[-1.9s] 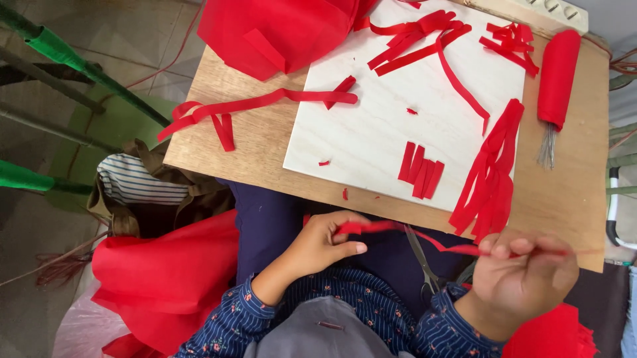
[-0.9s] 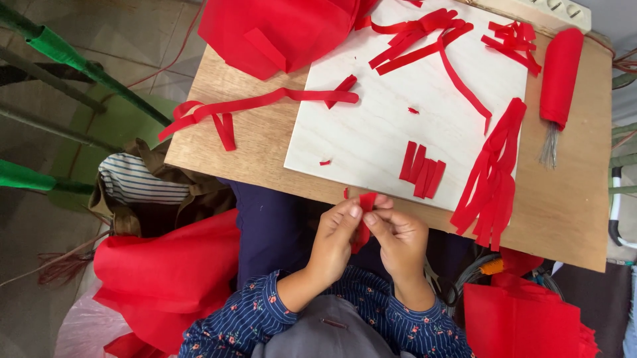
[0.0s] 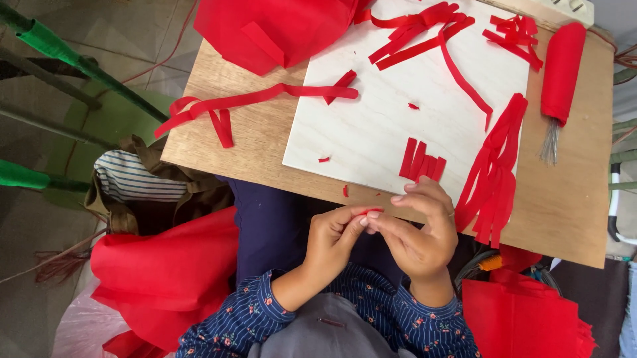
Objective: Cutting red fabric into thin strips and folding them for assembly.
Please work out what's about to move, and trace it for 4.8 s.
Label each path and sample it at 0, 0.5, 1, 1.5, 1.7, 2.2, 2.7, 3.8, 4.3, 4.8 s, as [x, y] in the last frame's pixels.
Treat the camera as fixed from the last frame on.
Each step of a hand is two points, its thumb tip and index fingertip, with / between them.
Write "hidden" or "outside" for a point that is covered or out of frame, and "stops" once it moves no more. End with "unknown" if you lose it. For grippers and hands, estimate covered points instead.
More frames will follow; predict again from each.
bunch of thin red fabric strips: [372, 214] [385, 218] [449, 225] [388, 236] [380, 222] [355, 197] [347, 193] [313, 193] [371, 220] [370, 197]
thin red fabric strip: [408, 157] [408, 157] [408, 157] [408, 157] [408, 157] [408, 159] [378, 169] [396, 201] [382, 222] [401, 275]
left hand: [369, 215]/[381, 212] [370, 227]/[382, 223] [336, 251]/[343, 258] [387, 246]/[407, 222] [382, 227]/[397, 238] [357, 201]/[374, 197] [350, 194]/[363, 203] [321, 176]/[313, 187] [387, 224]/[387, 228] [366, 201]/[386, 202]
right hand: [369, 214]/[371, 215] [404, 209]/[410, 209] [481, 230]/[489, 233] [391, 234]/[396, 230] [384, 214]/[388, 207] [396, 169]/[400, 153] [392, 176]/[381, 171] [494, 255]/[512, 262] [386, 221]/[389, 208] [408, 304]/[400, 306]

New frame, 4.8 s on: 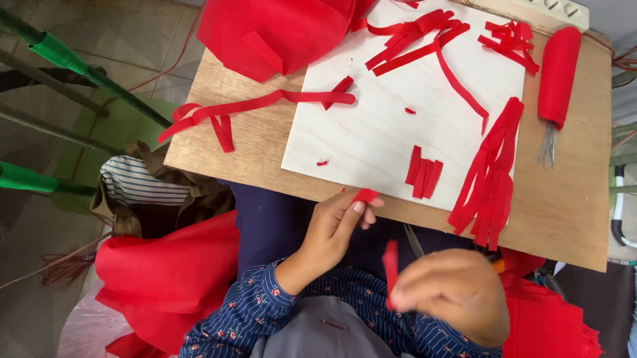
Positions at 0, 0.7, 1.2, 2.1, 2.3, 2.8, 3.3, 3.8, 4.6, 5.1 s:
bunch of thin red fabric strips: [365, 198] [378, 219] [375, 222] [372, 213] [371, 218] [510, 309] [471, 292] [417, 276] [343, 257] [368, 268]
thin red fabric strip: [391, 271] [380, 217] hidden hidden hidden hidden hidden hidden hidden hidden
left hand: [360, 201]/[381, 203] [376, 218]/[386, 219] [381, 219]/[388, 223] [370, 215]/[374, 204] [361, 209]/[376, 201] [328, 245]/[331, 245] [328, 253]/[328, 255] [342, 203]/[343, 197] [337, 170]/[339, 165] [347, 163]/[349, 160]
right hand: [400, 301]/[393, 303] [383, 209]/[400, 210] [379, 211]/[385, 200] [376, 204]/[382, 198] [382, 203]/[390, 197] [601, 330]/[582, 329] [534, 320]/[547, 320] [437, 274]/[450, 266] [343, 261]/[345, 259] [360, 290]/[360, 293]

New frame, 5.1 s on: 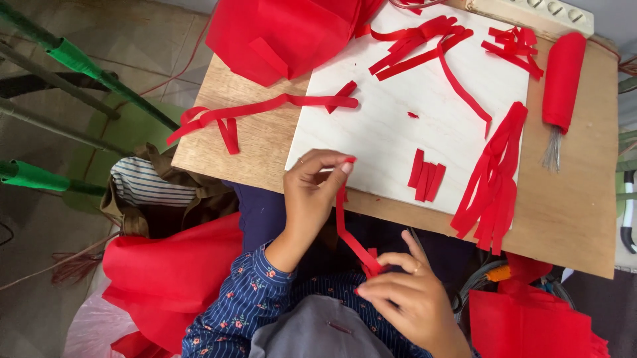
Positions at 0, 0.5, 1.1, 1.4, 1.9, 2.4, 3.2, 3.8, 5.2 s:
bunch of thin red fabric strips: [370, 268] [398, 308] [400, 222] [395, 226] [389, 226] [386, 220] [386, 218] [373, 223] [365, 197]
thin red fabric strip: [416, 168] [416, 168] [416, 168] [416, 168] [416, 168] [416, 168] [416, 168] [416, 168] [383, 198]
thin red fabric strip: [340, 214] [364, 198] [366, 226] hidden hidden hidden hidden hidden hidden
left hand: [349, 164]/[351, 161] [363, 187]/[364, 181] [392, 224]/[398, 210] [396, 232]/[396, 219] [388, 228]/[388, 216] [388, 227]/[384, 212] [386, 218]/[386, 210] [375, 228]/[391, 216] [365, 199]/[376, 216]
right hand: [362, 291]/[362, 293] [440, 308]/[443, 306] [405, 220]/[413, 222] [400, 221]/[407, 223] [391, 220]/[396, 213] [392, 212]/[393, 212] [389, 212]/[396, 209] [383, 224]/[384, 223] [382, 200]/[392, 189]

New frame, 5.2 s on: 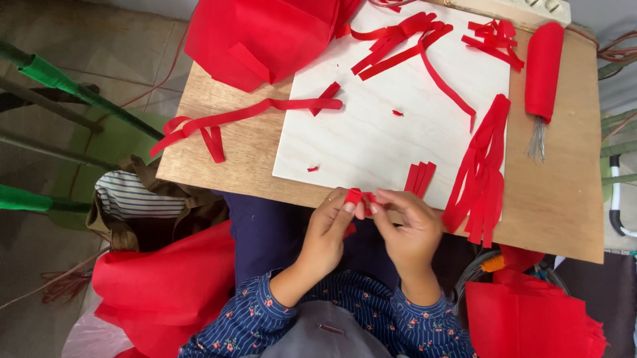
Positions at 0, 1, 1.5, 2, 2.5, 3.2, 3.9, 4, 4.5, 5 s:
bunch of thin red fabric strips: [352, 200] [352, 239] [360, 238] [372, 265] [322, 191] [363, 222] [407, 261] [398, 258] [389, 209] [386, 205]
thin red fabric strip: [370, 200] [362, 225] [344, 207] [368, 236] [320, 310] [365, 220] hidden hidden hidden hidden
left hand: [352, 202]/[365, 218] [351, 228]/[357, 240] [356, 240]/[360, 260] [369, 265]/[366, 283] [324, 192]/[342, 195] [362, 226]/[373, 243] [327, 275]/[337, 275] [321, 245]/[332, 241] [386, 220]/[405, 197] [388, 215]/[393, 227]
right hand: [370, 202]/[379, 191] [374, 229]/[378, 222] [381, 280]/[371, 272] [380, 226]/[383, 220] outside [373, 213]/[379, 209] [440, 242]/[455, 255] [418, 244]/[427, 258] [392, 205]/[401, 205] [386, 200]/[398, 197]

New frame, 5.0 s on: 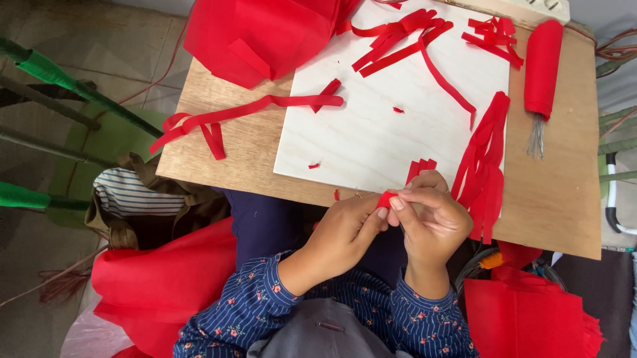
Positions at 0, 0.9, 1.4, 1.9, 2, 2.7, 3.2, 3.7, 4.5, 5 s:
bunch of thin red fabric strips: [387, 201] [367, 207] [374, 219] [366, 212] [368, 214] [370, 220] [371, 220] [372, 213] [372, 217] [380, 241]
left hand: [389, 211]/[395, 223] [369, 204]/[379, 220] [372, 221]/[374, 221] [366, 218]/[375, 228] [366, 219]/[372, 226] [367, 221]/[371, 222] [365, 222]/[373, 221] [366, 218]/[366, 227] [368, 222]/[370, 239] [378, 244]/[376, 273]
right hand: [387, 197]/[400, 193] [357, 241]/[365, 224] [368, 219]/[387, 213] [363, 219]/[377, 221] [365, 219]/[380, 218] [369, 221]/[378, 226] [371, 225]/[380, 230] [372, 217]/[382, 218] [372, 218]/[366, 207] [387, 252]/[367, 230]

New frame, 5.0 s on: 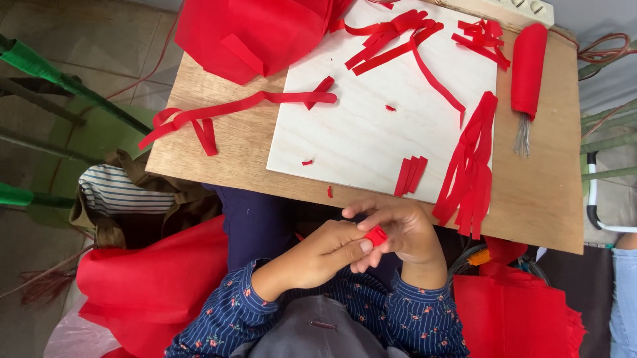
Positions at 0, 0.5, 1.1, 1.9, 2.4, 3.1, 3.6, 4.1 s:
black-handled scissors: hidden hidden hidden [421, 273] [425, 309] [358, 243] stops
bunch of thin red fabric strips: [375, 236] [361, 207] [363, 219] [335, 208] [337, 211] [346, 217] stops
left hand: [373, 239]/[371, 268] [358, 213]/[364, 228] [362, 219]/[361, 228] [334, 211]/[340, 233] [335, 215]/[342, 239] [341, 222]/[343, 244] [342, 218]/[335, 245] [338, 221]/[329, 242]
right hand: [382, 247]/[361, 226] [363, 238]/[372, 192] [365, 215]/[357, 205] [420, 296]/[431, 267] [417, 342]/[410, 311] [357, 290]/[342, 245] [354, 279]/[350, 258] [358, 286]/[354, 263]

